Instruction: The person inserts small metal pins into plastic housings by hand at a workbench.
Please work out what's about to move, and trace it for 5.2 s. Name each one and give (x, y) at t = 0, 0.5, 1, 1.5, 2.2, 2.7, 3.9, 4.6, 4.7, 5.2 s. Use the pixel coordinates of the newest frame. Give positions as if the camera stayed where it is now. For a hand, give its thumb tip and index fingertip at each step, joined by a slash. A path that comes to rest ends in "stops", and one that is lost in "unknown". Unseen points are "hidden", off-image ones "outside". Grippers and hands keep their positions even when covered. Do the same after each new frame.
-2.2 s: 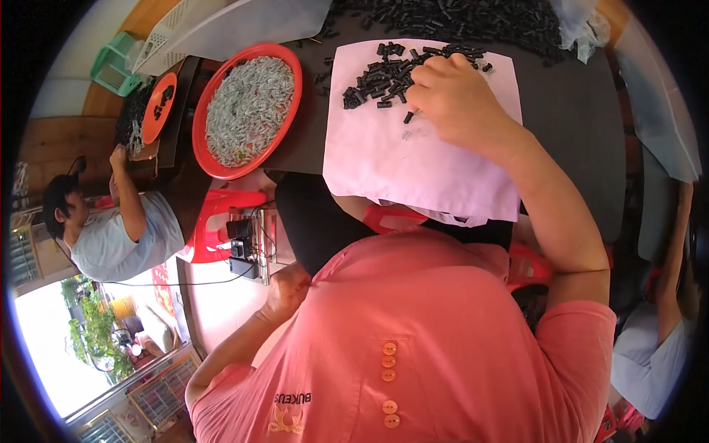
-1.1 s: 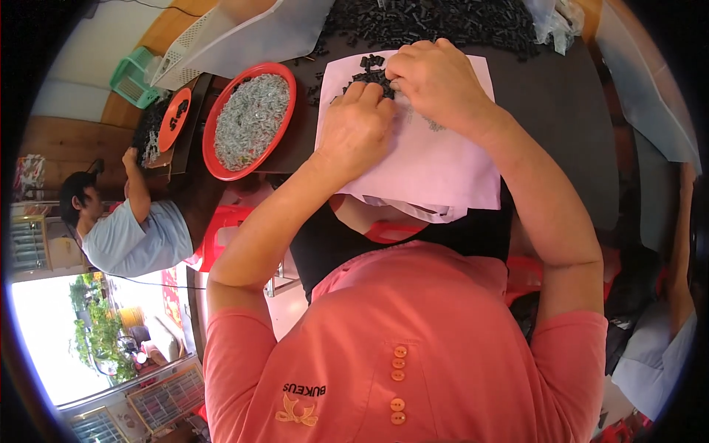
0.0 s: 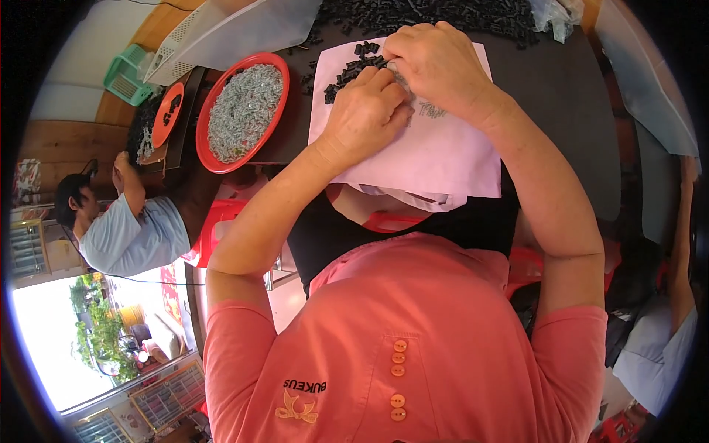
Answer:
left hand: (402, 109)/(401, 102) (408, 106)/(407, 96) (418, 106)/(417, 92) (415, 104)/(414, 90) (413, 106)/(410, 92) (415, 103)/(407, 95) (419, 102)/(412, 93) (419, 104)/(418, 90) (420, 104)/(418, 92) (425, 104)/(418, 94)

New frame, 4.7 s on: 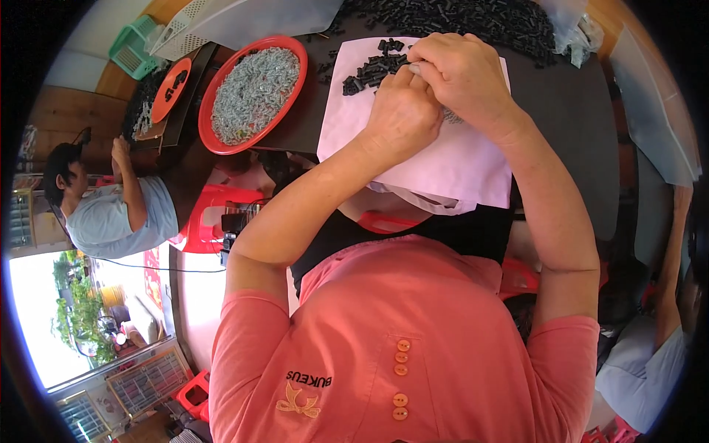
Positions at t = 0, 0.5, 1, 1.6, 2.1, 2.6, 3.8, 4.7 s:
left hand: (436, 108)/(436, 97) (442, 109)/(436, 99) (443, 107)/(436, 101) (441, 108)/(434, 103) (440, 110)/(436, 97) (440, 109)/(435, 98) (440, 107)/(433, 100) (394, 125)/(400, 112)

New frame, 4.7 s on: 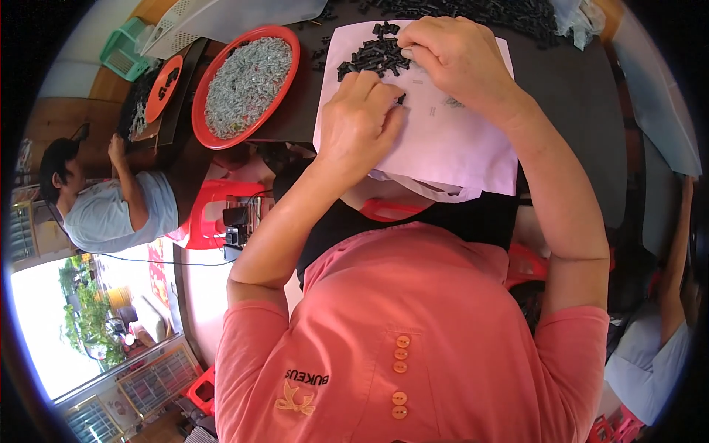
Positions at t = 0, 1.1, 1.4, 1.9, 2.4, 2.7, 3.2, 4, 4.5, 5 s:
left hand: (393, 110)/(399, 96) (381, 80)/(382, 74) (387, 108)/(388, 98) (382, 101)/(380, 96) (375, 100)/(375, 90) (375, 100)/(374, 89) (375, 98)/(372, 90) (381, 96)/(378, 93) stops
right hand: (412, 45)/(406, 43) (419, 46)/(417, 45) (416, 45)/(415, 45) (412, 55)/(411, 53) (412, 63)/(409, 61) (412, 65)/(409, 63) (412, 64)/(408, 64) (410, 68)/(405, 66) stops

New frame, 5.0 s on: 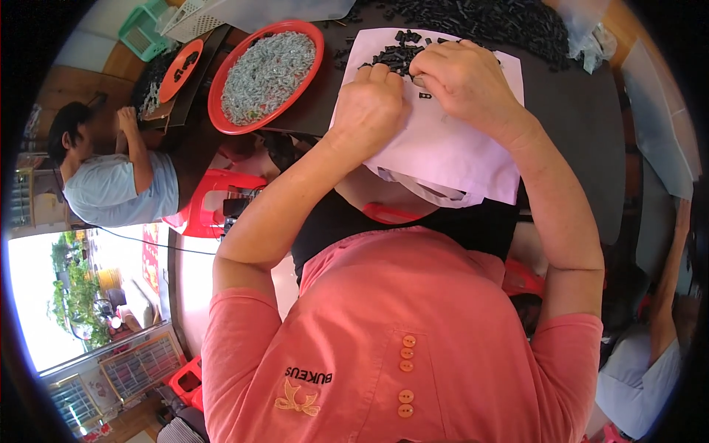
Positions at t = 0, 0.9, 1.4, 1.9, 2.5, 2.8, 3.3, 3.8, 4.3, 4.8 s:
small black plastic housing: hidden hidden hidden hidden (410, 77) (410, 79) (411, 83) (391, 78) (388, 82) (407, 79)
left hand: (398, 98)/(393, 92) (391, 68)/(396, 69) (392, 86)/(390, 75) (391, 85)/(388, 77) (405, 83)/(405, 77) (409, 86)/(411, 79) (411, 90)/(410, 85) (392, 85)/(390, 77) (390, 88)/(392, 77) (403, 83)/(409, 74)
right hand: (428, 77)/(422, 74) (410, 68)/(412, 72) (416, 59)/(427, 68) (415, 68)/(428, 76) (416, 70)/(430, 80) (414, 70)/(427, 82) (414, 74)/(431, 83) (427, 67)/(435, 66) (420, 85)/(419, 79) (413, 67)/(407, 59)

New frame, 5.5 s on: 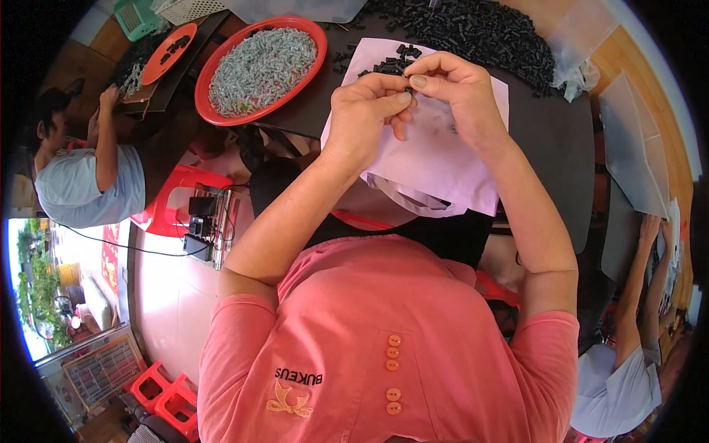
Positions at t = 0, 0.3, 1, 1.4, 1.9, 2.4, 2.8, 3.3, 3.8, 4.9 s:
small black plastic housing: (409, 91) (407, 91) (403, 92) (400, 97) (396, 82) hidden hidden hidden hidden hidden
left hand: (409, 95)/(412, 89) (406, 94)/(408, 87) (402, 96)/(404, 91) (398, 100)/(401, 97) (393, 85)/(396, 82) (408, 94)/(413, 96) (415, 82)/(418, 86) (394, 16)/(393, 14) (430, 83)/(421, 85) (395, 56)/(395, 48)
right hand: (416, 81)/(408, 74) (413, 83)/(405, 77) (408, 87)/(404, 82) (410, 92)/(407, 88) (400, 101)/(400, 79) (403, 106)/(412, 89) (408, 102)/(414, 81) (466, 45)/(464, 37) (448, 63)/(442, 54) (453, 59)/(447, 57)

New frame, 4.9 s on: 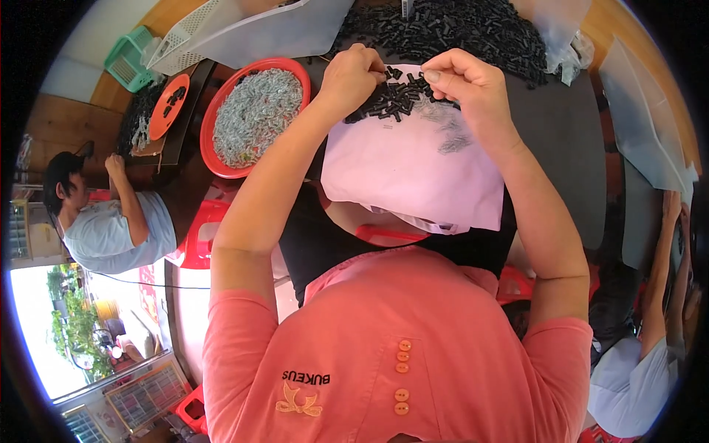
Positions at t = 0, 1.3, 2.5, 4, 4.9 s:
small black plastic housing: (387, 75) (396, 107) (391, 113) (392, 121) (388, 119)
left hand: (379, 77)/(378, 69) (390, 108)/(384, 78) (386, 117)/(389, 113) (391, 130)/(393, 124) (386, 126)/(390, 122)
right hand: (429, 75)/(424, 73) (400, 115)/(398, 105) (400, 65)/(402, 60) (400, 115)/(391, 110) (393, 108)/(395, 111)

